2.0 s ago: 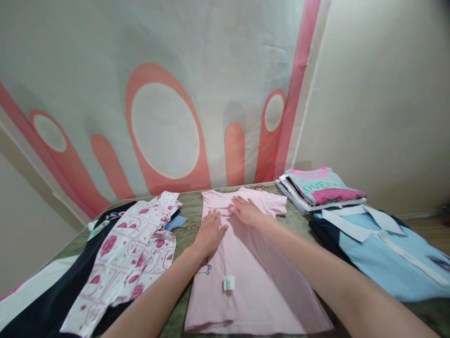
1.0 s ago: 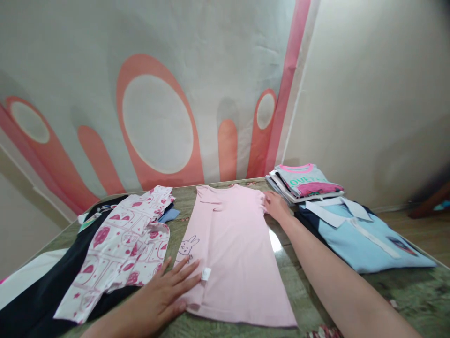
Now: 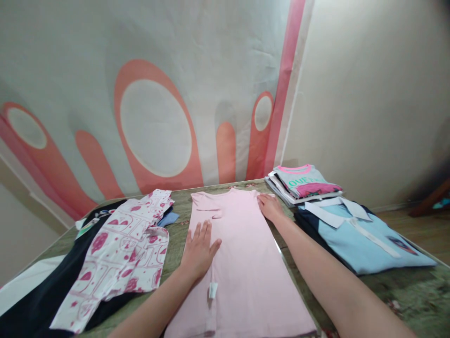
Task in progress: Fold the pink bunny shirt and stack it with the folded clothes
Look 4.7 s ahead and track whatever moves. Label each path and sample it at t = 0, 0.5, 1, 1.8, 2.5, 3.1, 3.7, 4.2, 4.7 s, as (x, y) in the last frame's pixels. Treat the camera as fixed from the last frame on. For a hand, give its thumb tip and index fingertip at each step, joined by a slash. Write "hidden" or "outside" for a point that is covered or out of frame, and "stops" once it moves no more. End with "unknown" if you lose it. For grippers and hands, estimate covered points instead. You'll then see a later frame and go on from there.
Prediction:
pink bunny shirt: (236, 253) (235, 251) (234, 241) (224, 239) (214, 255) (218, 254) (220, 245) (221, 231) (218, 230)
left hand: (219, 242)/(212, 224) (228, 250)/(231, 235) (273, 247)/(280, 247) (238, 272)/(242, 275) (205, 270)/(220, 249) (216, 262)/(218, 242) (216, 253)/(218, 234) (215, 236)/(218, 222) (221, 249)/(229, 240)
right hand: (261, 201)/(258, 200) (268, 201)/(271, 196) (268, 200)/(269, 191) unknown

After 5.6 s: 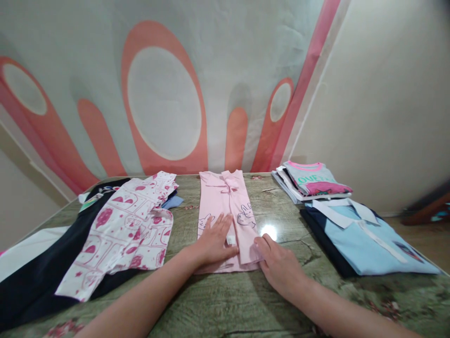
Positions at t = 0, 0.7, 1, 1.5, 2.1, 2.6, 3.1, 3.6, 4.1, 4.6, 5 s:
left hand: (237, 251)/(235, 219) (237, 254)/(240, 250) (251, 274)/(247, 253) (245, 271)/(248, 260) (228, 232)/(234, 230) (225, 239)/(231, 238) (219, 238)/(222, 241) (222, 236)/(225, 240) (224, 234)/(231, 237) stops
right hand: (268, 255)/(257, 248) (268, 259)/(258, 250) (267, 258)/(260, 253) (267, 260)/(258, 259) (249, 270)/(239, 265) (250, 267)/(240, 264) (252, 264)/(241, 265) (244, 272)/(241, 269) (263, 260)/(260, 262) (258, 240)/(263, 245) (265, 245)/(272, 254)

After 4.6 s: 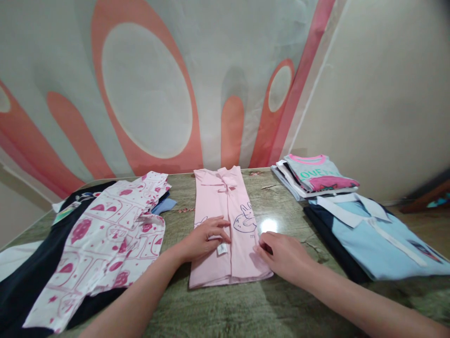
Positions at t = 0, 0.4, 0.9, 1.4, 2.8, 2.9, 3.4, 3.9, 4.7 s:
left hand: (221, 241)/(231, 244) (221, 242)/(231, 245) (215, 243)/(226, 240) (222, 254)/(223, 239) (221, 254)/(230, 249) (221, 254)/(229, 250) (222, 253)/(230, 252) (223, 253)/(228, 253) (222, 259)/(224, 229)
right hand: (261, 247)/(266, 252) (268, 252)/(276, 262) (251, 263)/(248, 271) (236, 248)/(223, 248) (242, 254)/(229, 260) (243, 253)/(229, 261) (243, 253)/(232, 260) (242, 254)/(232, 258) (239, 265)/(231, 265)

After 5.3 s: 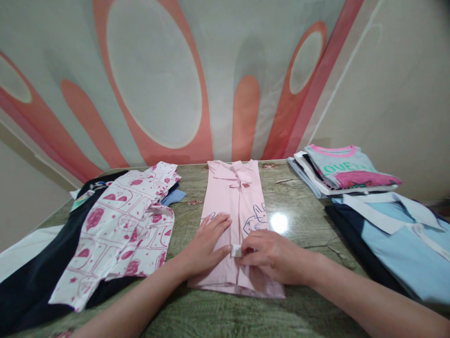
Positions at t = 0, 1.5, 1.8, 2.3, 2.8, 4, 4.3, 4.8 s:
pink bunny shirt: (236, 219) (236, 220) (238, 222) (243, 229) (244, 228) (243, 225) (242, 225) (238, 223)
left hand: (231, 248)/(233, 224) (231, 257)/(234, 222) (225, 262)/(235, 224) (220, 271)/(238, 233) (223, 264)/(239, 232) (215, 242)/(224, 231) (238, 310)/(251, 285) (212, 254)/(217, 243)
right hand: (252, 263)/(238, 266) (255, 267)/(238, 272) (247, 283)/(231, 282) (242, 281)/(222, 275) (246, 285)/(229, 283) (227, 251)/(222, 253) (223, 237)/(221, 238) (222, 253)/(212, 251)

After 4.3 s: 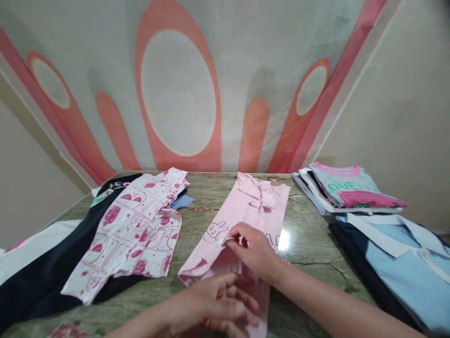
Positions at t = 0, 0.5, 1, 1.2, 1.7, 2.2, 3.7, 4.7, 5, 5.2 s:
left hand: (244, 311)/(256, 291) (220, 258)/(224, 248) (225, 260)/(227, 247) (223, 258)/(225, 244) (222, 253)/(225, 259) (214, 261)/(204, 273) (214, 246)/(214, 253) (215, 248)/(214, 257) (215, 250)/(214, 259) (214, 255)/(214, 264)
right hand: (229, 243)/(228, 244) (229, 258)/(219, 255) (231, 255)/(221, 255) (231, 257)/(220, 257) (224, 247)/(225, 251) (224, 250)/(230, 250) (224, 253)/(227, 254) (226, 253)/(227, 257) (225, 251)/(226, 259) (225, 260)/(232, 273)

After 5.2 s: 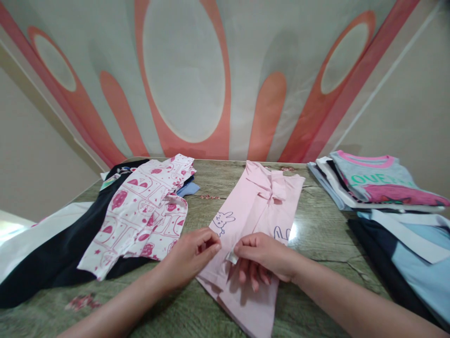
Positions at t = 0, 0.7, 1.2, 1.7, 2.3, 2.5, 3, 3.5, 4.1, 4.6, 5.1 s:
left hand: (219, 245)/(219, 253) (205, 264)/(208, 265) (215, 293)/(220, 276) (228, 296)/(241, 283) (237, 305)/(234, 293) (221, 290)/(223, 263) (211, 283)/(213, 265) (208, 282)/(212, 266) (190, 266)/(199, 262) (184, 271)/(190, 269) (214, 272)/(224, 242)
right hand: (230, 251)/(238, 264) (246, 258)/(235, 262) (253, 232)/(246, 232) (263, 228)/(257, 230) (249, 256)/(256, 237) (249, 258)/(253, 241) (250, 277)/(239, 288) (245, 295)/(228, 295) (246, 267)/(234, 278) (251, 241)/(239, 243) (241, 259)/(235, 264)

